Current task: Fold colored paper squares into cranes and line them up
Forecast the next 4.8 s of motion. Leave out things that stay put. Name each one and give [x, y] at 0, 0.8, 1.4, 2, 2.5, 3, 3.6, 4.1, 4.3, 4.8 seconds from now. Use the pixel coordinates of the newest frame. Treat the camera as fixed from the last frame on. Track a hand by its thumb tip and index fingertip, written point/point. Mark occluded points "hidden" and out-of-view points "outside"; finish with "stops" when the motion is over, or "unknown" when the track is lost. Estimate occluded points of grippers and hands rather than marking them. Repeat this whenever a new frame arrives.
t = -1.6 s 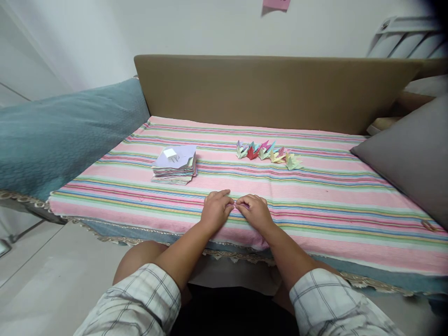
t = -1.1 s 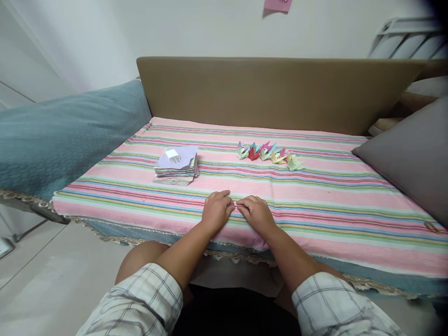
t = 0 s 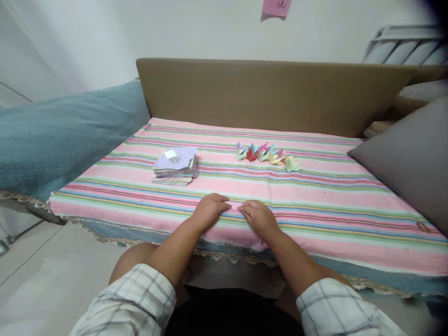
left hand: [227, 208]/[232, 208] [228, 212]/[234, 211] [232, 213]/[235, 208] [231, 208]/[232, 209] [232, 206]/[232, 207] [233, 208]/[236, 205] [234, 213]/[239, 211] stops

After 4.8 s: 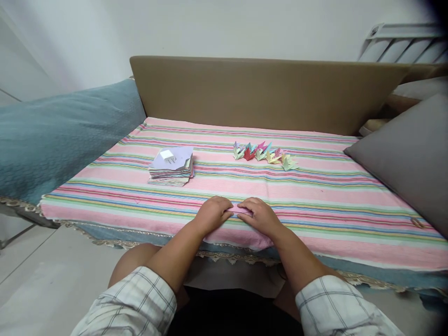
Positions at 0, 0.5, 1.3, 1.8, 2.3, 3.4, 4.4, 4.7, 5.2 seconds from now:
pink folded origami paper: [236, 209] [236, 207] [235, 207] [234, 207] [236, 208] [241, 209] [239, 209] [239, 208] [241, 197]
left hand: [233, 213]/[234, 208] [234, 211]/[233, 212] [232, 210]/[233, 204] [231, 210]/[231, 207] [231, 209]/[231, 212] [227, 211]/[233, 212] [230, 214]/[238, 212] [232, 213]/[235, 212] [236, 199]/[238, 203]
right hand: [238, 215]/[236, 207] [241, 204]/[236, 203] [239, 207]/[237, 207] [237, 210]/[235, 209] [240, 210]/[237, 210] [257, 211]/[249, 210] [246, 217]/[239, 211] [246, 216]/[239, 212] [248, 206]/[248, 188]

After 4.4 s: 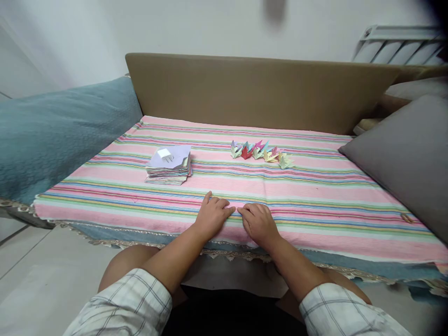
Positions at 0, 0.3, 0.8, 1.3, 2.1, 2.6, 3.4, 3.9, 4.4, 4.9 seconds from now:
pink folded origami paper: [237, 207] [236, 206] [238, 195] [234, 202] [235, 206] [233, 207] [234, 209] [235, 209] [235, 213] [236, 216]
left hand: [228, 212]/[236, 210] [230, 211]/[232, 210] [233, 197]/[236, 201] [239, 203]/[236, 203] [238, 203]/[234, 205] [236, 201]/[233, 204] [237, 201]/[230, 201] [238, 203]/[231, 202] [241, 206]/[231, 200] [244, 210]/[232, 201]
right hand: [244, 215]/[237, 209] [244, 214]/[237, 210] [245, 204]/[246, 187] [238, 200]/[237, 205] [238, 199]/[236, 205] [238, 199]/[234, 202] [238, 198]/[238, 205] stops

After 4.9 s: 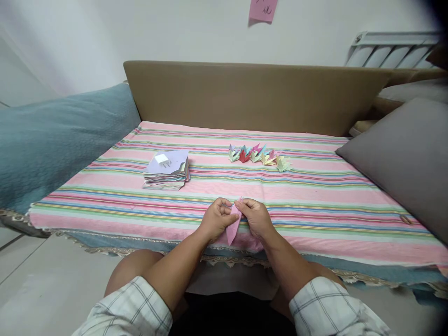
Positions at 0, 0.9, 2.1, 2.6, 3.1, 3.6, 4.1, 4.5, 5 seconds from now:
pink folded origami paper: [234, 221] [234, 219] [237, 214] [246, 209] [233, 222] [232, 216] [228, 220] stops
left hand: [242, 215]/[230, 206] [243, 220]/[232, 208] [247, 228]/[236, 226] [244, 254]/[237, 245] [241, 219]/[229, 218] [238, 216]/[228, 213] [225, 212]/[223, 209] [229, 214]/[230, 214] [222, 228]/[230, 218]
right hand: [236, 203]/[237, 209] [234, 206]/[236, 209] [237, 201]/[239, 207] [246, 196]/[252, 202] [235, 202]/[237, 207] [241, 196]/[241, 196] [229, 211]/[232, 211] [233, 218]/[228, 221] [234, 220]/[230, 220]

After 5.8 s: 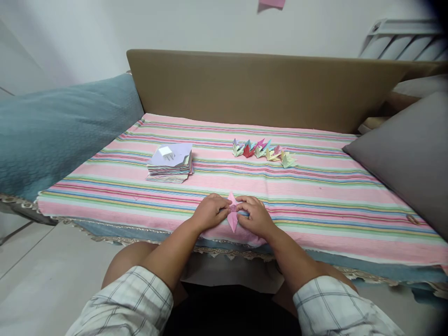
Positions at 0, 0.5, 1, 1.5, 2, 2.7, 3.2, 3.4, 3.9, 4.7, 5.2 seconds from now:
left hand: [231, 210]/[231, 213] [231, 209]/[230, 211] [229, 208]/[226, 209] [228, 205]/[226, 210] [229, 206]/[228, 203] [229, 206]/[231, 198] [229, 208]/[228, 200] [229, 207]/[228, 200] [227, 208]/[225, 195] [234, 209]/[231, 190] [240, 211]/[231, 193]
right hand: [237, 215]/[234, 211] [235, 209]/[235, 211] [235, 207]/[235, 210] [235, 205]/[236, 210] [234, 205]/[237, 210] [233, 206]/[232, 197] [234, 205]/[230, 193] [238, 202]/[234, 196] [235, 208]/[233, 196] [237, 202]/[235, 204] [238, 199]/[241, 208]

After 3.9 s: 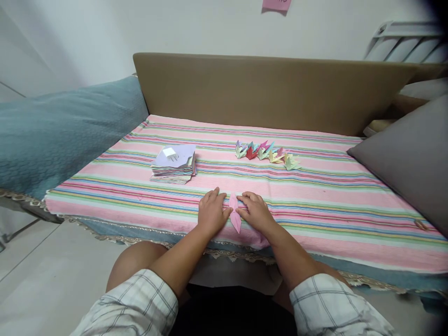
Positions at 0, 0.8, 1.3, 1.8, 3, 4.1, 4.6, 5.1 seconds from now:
pink folded origami paper: [234, 214] [236, 215] [236, 215] [236, 216] [242, 205] [238, 213] [238, 210] [238, 201]
left hand: [229, 209]/[228, 197] [237, 211]/[234, 192] [243, 213]/[234, 194] [244, 213]/[235, 193] [251, 220]/[243, 206] [229, 215]/[239, 209] [235, 215]/[238, 209] [235, 207]/[232, 209]
right hand: [238, 210]/[236, 197] [240, 204]/[238, 206] [241, 201]/[244, 209] [241, 200]/[241, 205] [247, 192]/[249, 201] [245, 208]/[238, 206] [243, 214]/[238, 209] [241, 205]/[241, 209]

